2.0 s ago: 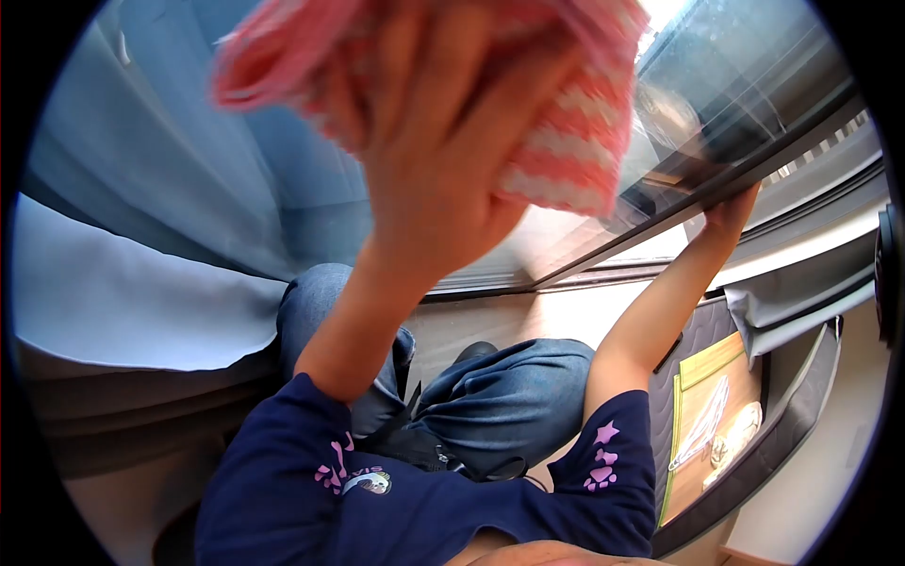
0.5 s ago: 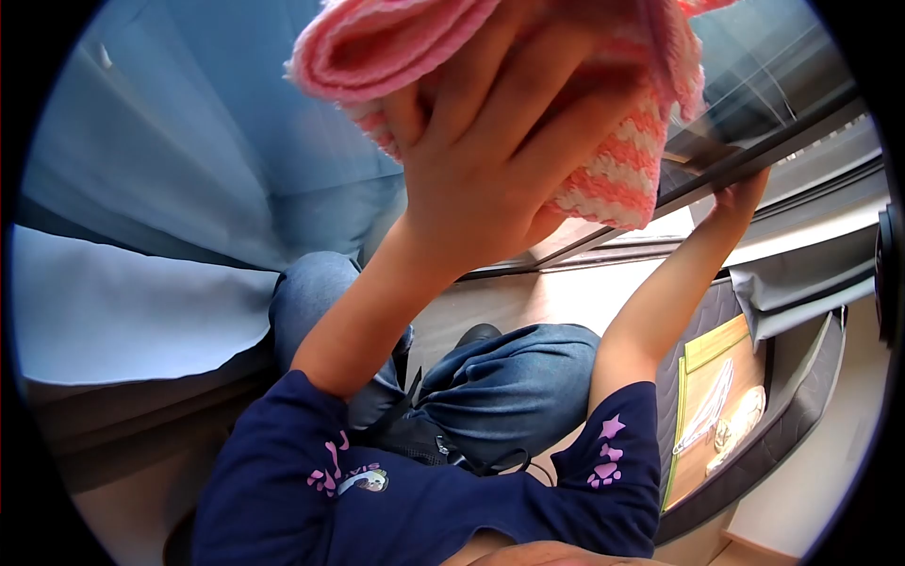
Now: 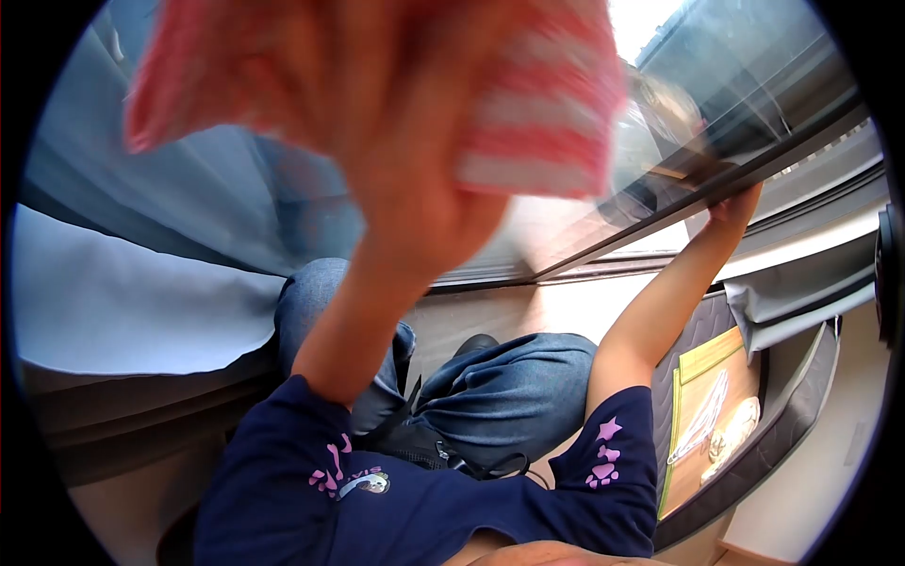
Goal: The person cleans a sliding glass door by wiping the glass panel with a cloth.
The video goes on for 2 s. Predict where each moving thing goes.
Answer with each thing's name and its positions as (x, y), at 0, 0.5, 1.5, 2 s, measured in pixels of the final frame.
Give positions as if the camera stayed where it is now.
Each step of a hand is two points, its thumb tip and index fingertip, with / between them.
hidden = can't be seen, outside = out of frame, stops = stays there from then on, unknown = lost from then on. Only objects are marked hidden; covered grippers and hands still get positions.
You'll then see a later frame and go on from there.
pink and white striped cloth: (389, 74) (421, 61) (477, 80) (575, 134)
left hand: (507, 125)/(513, 30) (491, 99)/(514, 28) (561, 94)/(569, 21) (602, 153)/(609, 111)
right hand: (755, 187)/(729, 184) (760, 180)/(734, 169) (771, 165)/(740, 147) (752, 178)/(727, 169)

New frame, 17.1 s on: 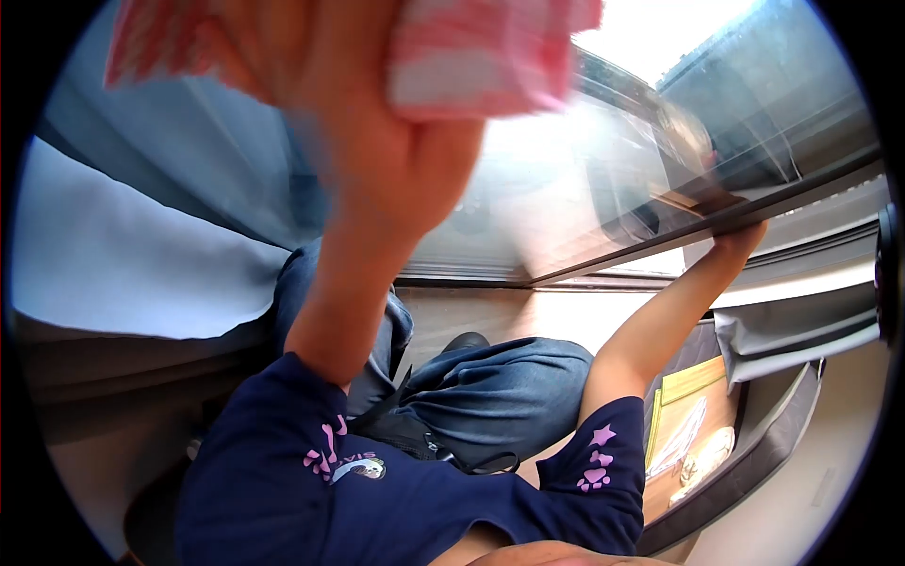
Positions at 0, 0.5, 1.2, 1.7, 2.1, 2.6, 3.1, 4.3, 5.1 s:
pink and white striped cloth: (361, 45) (634, 151) (577, 97) (602, 130) (586, 152) (633, 170) (432, 58) (505, 86) (605, 130)
left hand: (591, 124)/(636, 49) (637, 210)/(681, 176) (615, 170)/(656, 137) (607, 188)/(639, 160) (559, 196)/(593, 168) (632, 208)/(673, 186) (627, 183)/(672, 146) (604, 155)/(637, 102) (644, 208)/(673, 157)

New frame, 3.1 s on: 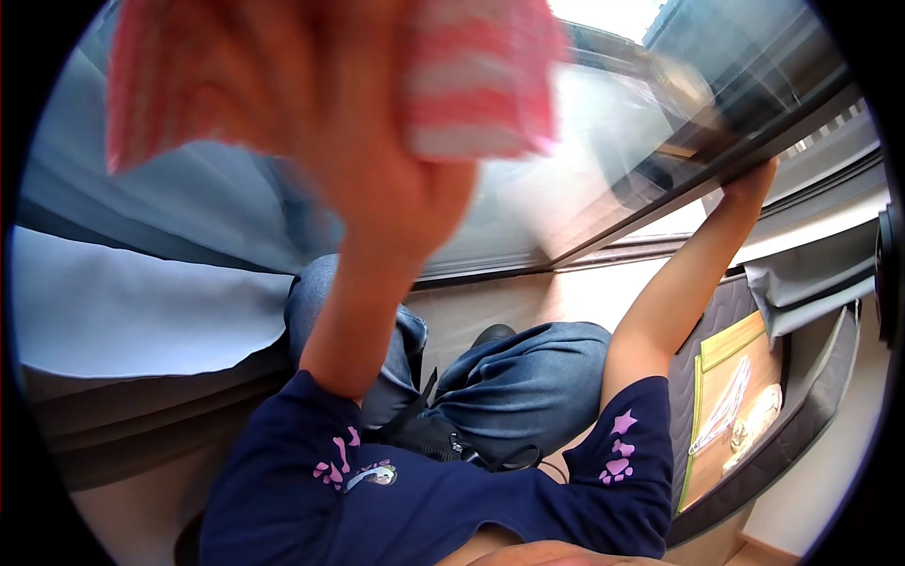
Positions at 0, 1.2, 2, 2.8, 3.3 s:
pink and white striped cloth: (339, 71) (421, 74) (545, 88) (552, 94) (585, 119)
left hand: (589, 141)/(625, 86) (551, 116)/(561, 45) (613, 165)/(627, 98) (611, 159)/(631, 107) (611, 176)/(640, 133)
right hand: (773, 174)/(744, 155) (779, 161)/(745, 146) (780, 155)/(746, 141) (778, 150)/(752, 142) (774, 163)/(747, 151)

